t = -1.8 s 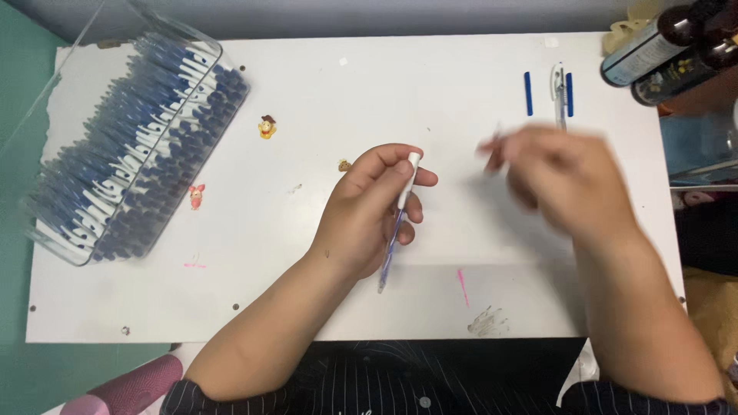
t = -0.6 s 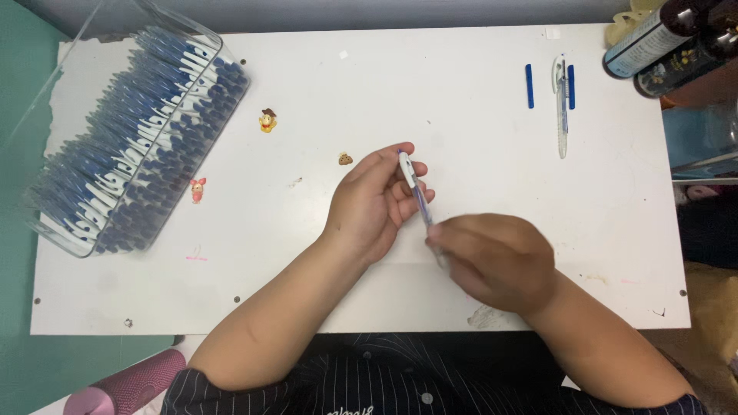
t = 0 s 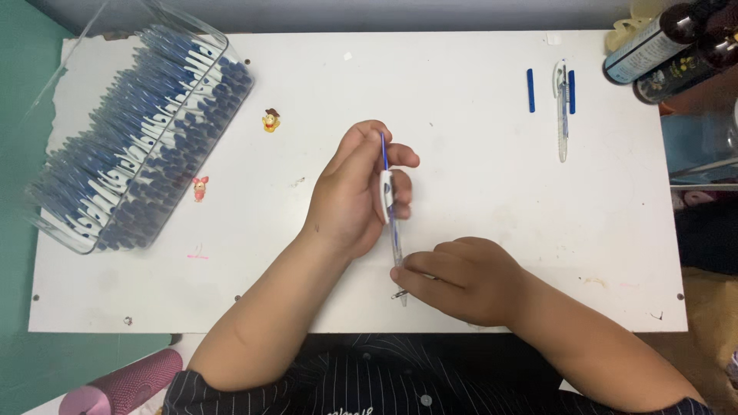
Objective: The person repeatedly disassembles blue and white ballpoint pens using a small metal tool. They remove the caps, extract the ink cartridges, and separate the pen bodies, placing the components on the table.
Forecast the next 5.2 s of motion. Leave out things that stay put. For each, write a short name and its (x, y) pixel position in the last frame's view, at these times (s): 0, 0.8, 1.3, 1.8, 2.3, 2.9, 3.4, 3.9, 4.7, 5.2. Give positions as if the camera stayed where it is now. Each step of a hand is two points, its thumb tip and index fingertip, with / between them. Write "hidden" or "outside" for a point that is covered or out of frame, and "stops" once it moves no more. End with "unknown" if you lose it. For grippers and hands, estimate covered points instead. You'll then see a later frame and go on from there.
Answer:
clear and white pen barrel: (395, 239) (401, 243) (406, 250) (406, 241) (396, 242) (394, 241) (405, 255) (418, 208) (397, 192) (407, 193)
blue ink cartridge: (387, 179) (435, 178) (479, 136) (527, 104) (509, 97) (506, 100) (513, 111) stops
small metal tool: (424, 279) (476, 153) (496, 148) (555, 102) (528, 84) (530, 87) (450, 200) (478, 169) (521, 97) (493, 78)
left hand: (372, 138)/(386, 139) (420, 161)/(442, 165) (442, 188)/(456, 197) (430, 183)/(450, 191) (422, 184)/(434, 188) (399, 160)/(422, 157) (416, 160)/(456, 178) (425, 202)/(442, 173) (404, 185)/(424, 146) (407, 188)/(430, 155)
right hand: (420, 277)/(403, 277) (450, 167)/(451, 163) (465, 163)/(475, 155) (516, 115)/(528, 117) (513, 105)/(512, 105) (502, 95)/(513, 109) (417, 215)/(411, 207) (463, 157)/(452, 160) (503, 95)/(497, 105) (505, 88)/(479, 98)

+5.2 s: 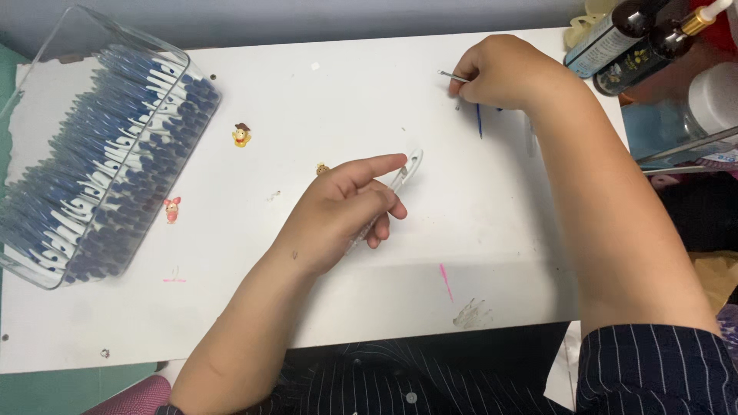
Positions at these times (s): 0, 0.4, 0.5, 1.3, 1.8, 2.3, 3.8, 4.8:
clear and white pen barrel: (386, 201) (387, 195) (388, 194) (386, 170) (447, 88) (478, 80) (494, 110) (494, 111)
small metal tool: (464, 80) (466, 78) (467, 77) (508, 67) (594, 70) (589, 69) (595, 71) (568, 63)
left hand: (386, 196)/(407, 161) (390, 193)/(406, 157) (390, 193)/(404, 156) (381, 184)/(372, 132) (438, 109)/(433, 105) (468, 98)/(468, 101) (481, 104)/(479, 98) (108, 146)/(132, 132)
right hand: (475, 89)/(452, 100) (467, 88)/(451, 96) (466, 87)/(451, 97) (491, 84)/(491, 76) (559, 77)/(558, 83) (553, 72)/(553, 80) (564, 81)/(564, 99) (562, 74)/(550, 73)

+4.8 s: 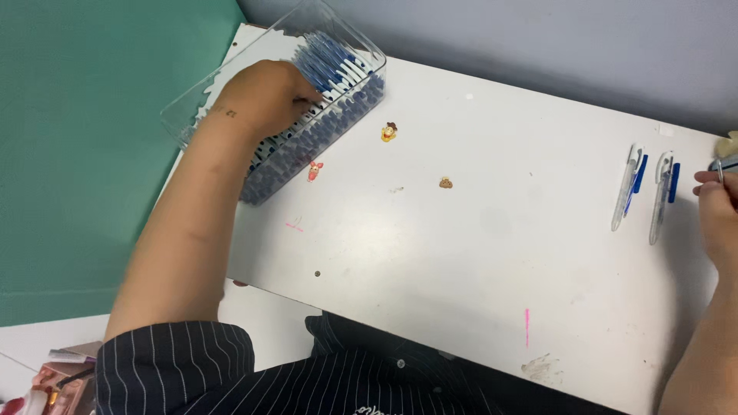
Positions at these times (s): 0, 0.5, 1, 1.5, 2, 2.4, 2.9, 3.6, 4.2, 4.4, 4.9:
small metal tool: (721, 175) (683, 197) (621, 232) (568, 242) (568, 246) (565, 237) (560, 239) (566, 238) (557, 237) stops
clear and white pen barrel: hidden (356, 59) (538, 244) (523, 235) (528, 243) stops
blue pen cap: hidden (352, 15) (602, 202) (580, 187) (591, 198) (590, 197) (586, 202) (588, 206) (586, 203) stops
blue ink cartridge: hidden hidden (527, 251) (514, 243) (519, 250) hidden hidden hidden hidden hidden hidden
left hand: (302, 104)/(320, 100) (350, 49)/(350, 32) (540, 239)/(582, 224) (532, 230)/(563, 216) (538, 235)/(571, 226) (543, 230)/(568, 219) (525, 241)/(567, 224) (526, 240)/(569, 225) (525, 242)/(568, 226) (522, 240)/(566, 227) (530, 236)/(563, 221)
right hand: (711, 184)/(695, 178) outside (625, 251)/(606, 231) (576, 256)/(554, 238) (578, 257)/(552, 248) (582, 258)/(565, 237) (578, 264)/(560, 239) (590, 265)/(570, 236) (578, 265)/(559, 236) stops

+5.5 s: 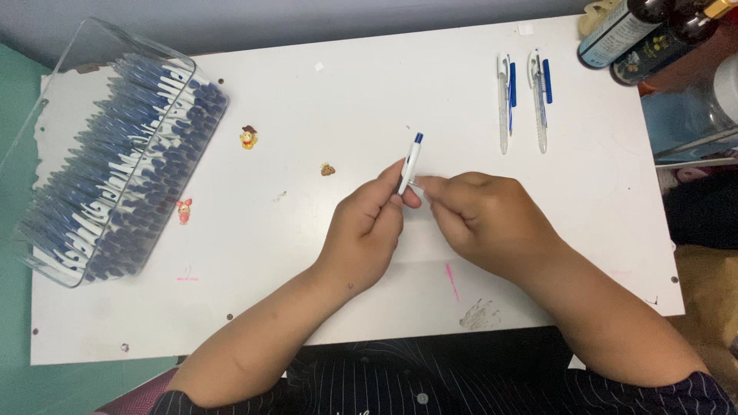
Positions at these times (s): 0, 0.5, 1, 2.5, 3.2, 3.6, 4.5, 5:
small metal tool: (420, 190) (427, 191) (425, 196) (436, 184) (440, 184) (443, 183) (488, 145) (506, 127)
clear and white pen barrel: (399, 198) (390, 201) (399, 201) (402, 205) (404, 209) (408, 210) (418, 217) (416, 220)
blue pen cap: (419, 138) (415, 127) (432, 137) (436, 140) (439, 144) (447, 149) (454, 168) (462, 163)
left hand: (388, 200)/(402, 166) (384, 197)/(414, 153) (390, 202)/(415, 159) (395, 207)/(426, 169) (400, 209)/(426, 172) (402, 212)/(429, 170) (409, 224)/(447, 187) (406, 223)/(443, 175)
right hand: (440, 198)/(422, 184) (440, 194)/(416, 190) (440, 196)/(415, 207) (452, 191)/(424, 185) (451, 187)/(428, 191) (451, 190)/(433, 203) (462, 155)/(454, 167) (476, 137)/(477, 155)

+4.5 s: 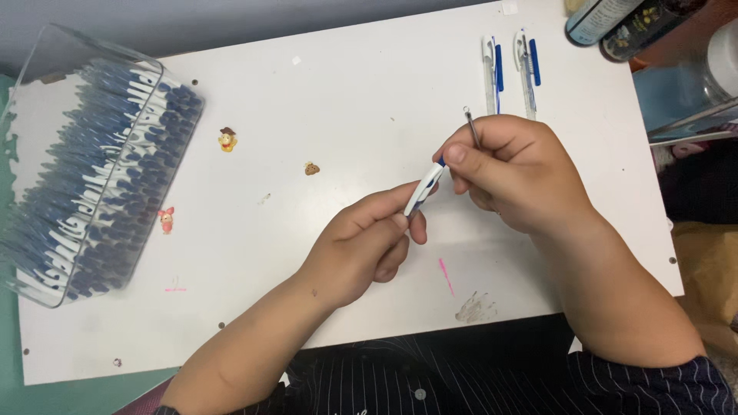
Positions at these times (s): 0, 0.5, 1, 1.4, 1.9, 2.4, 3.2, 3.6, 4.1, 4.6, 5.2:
small metal tool: (475, 137) (493, 117) (459, 148) (457, 158) (422, 184) (391, 208) (386, 208) (392, 208) (435, 115) (470, 38) (463, 102)
clear and white pen barrel: (407, 216) (405, 218) (377, 254) (381, 274) (364, 245) (371, 240) (371, 241) (364, 238) (382, 255) (359, 231) (354, 217)
blue pen cap: (442, 163) (448, 158) (413, 190) (403, 205) (374, 164) (377, 162) (373, 165) (368, 154) (422, 152) (455, 75) (445, 77)
blue ink cartridge: hidden hidden (375, 259) (379, 277) (363, 250) (369, 248) (358, 283) (353, 282) (364, 295) (356, 244) (353, 224)
left hand: (398, 223)/(435, 182) (395, 222)/(431, 171) (397, 195)/(428, 197) (410, 199)/(418, 214) (376, 170)/(392, 177) (375, 172)/(389, 178) (373, 173)/(386, 183) (359, 166)/(384, 171) (397, 186)/(412, 207) (366, 154)/(372, 188) (352, 153)/(366, 150)
right hand: (449, 149)/(442, 161) (462, 129)/(465, 147) (429, 161)/(427, 180) (424, 175)/(423, 187) (442, 183)/(416, 162) (410, 216)/(406, 225) (407, 219)/(395, 223) (404, 212)/(390, 209) (446, 120)/(439, 125) (456, 66)/(469, 73) (433, 106)/(428, 100)

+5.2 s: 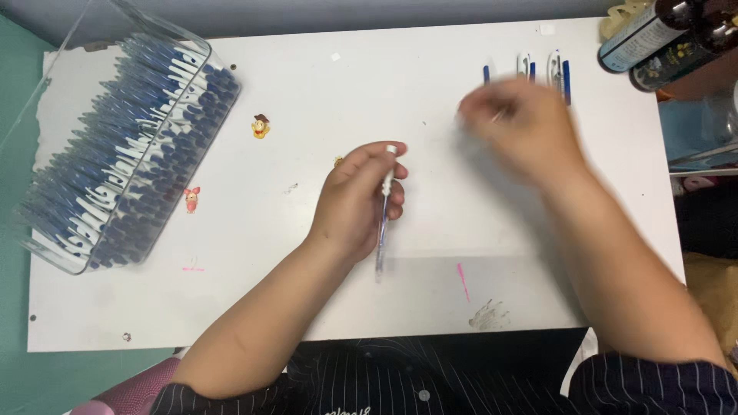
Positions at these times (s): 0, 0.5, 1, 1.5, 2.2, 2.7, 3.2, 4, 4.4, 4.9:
small metal tool: (499, 114) (418, 273) (438, 294) (463, 319) (442, 361) (493, 340) (500, 333) (432, 163) (458, 148) (507, 82)
clear and white pen barrel: (384, 214) (388, 219) (434, 200) (421, 249) (407, 279) (451, 264) (458, 262) (432, 120) stops
blue ink cartridge: (383, 221) (388, 221) (430, 198) (396, 197) (336, 157) (389, 218) (384, 227) (361, 204) (382, 223) (424, 178)
small metal spring: hidden hidden hidden hidden (373, 205) (394, 193) (413, 182) (385, 158) (416, 153) (466, 101)
left hand: (391, 151)/(403, 150) (382, 158)/(392, 155) (395, 164)/(415, 167) (374, 145)/(383, 137) (313, 112)/(319, 99) (397, 152)/(426, 164) (406, 165)/(413, 183) (364, 138)/(384, 149) (399, 133)/(415, 146) (454, 84)/(460, 86)
right hand: (470, 115)/(465, 109) (410, 247)/(387, 246) (438, 214)/(428, 204) (445, 290)/(427, 276) (437, 326)/(418, 318) (476, 306)/(450, 287) (479, 293)/(461, 279) (456, 170)/(436, 154) (448, 153)/(444, 134) (478, 117)/(477, 101)

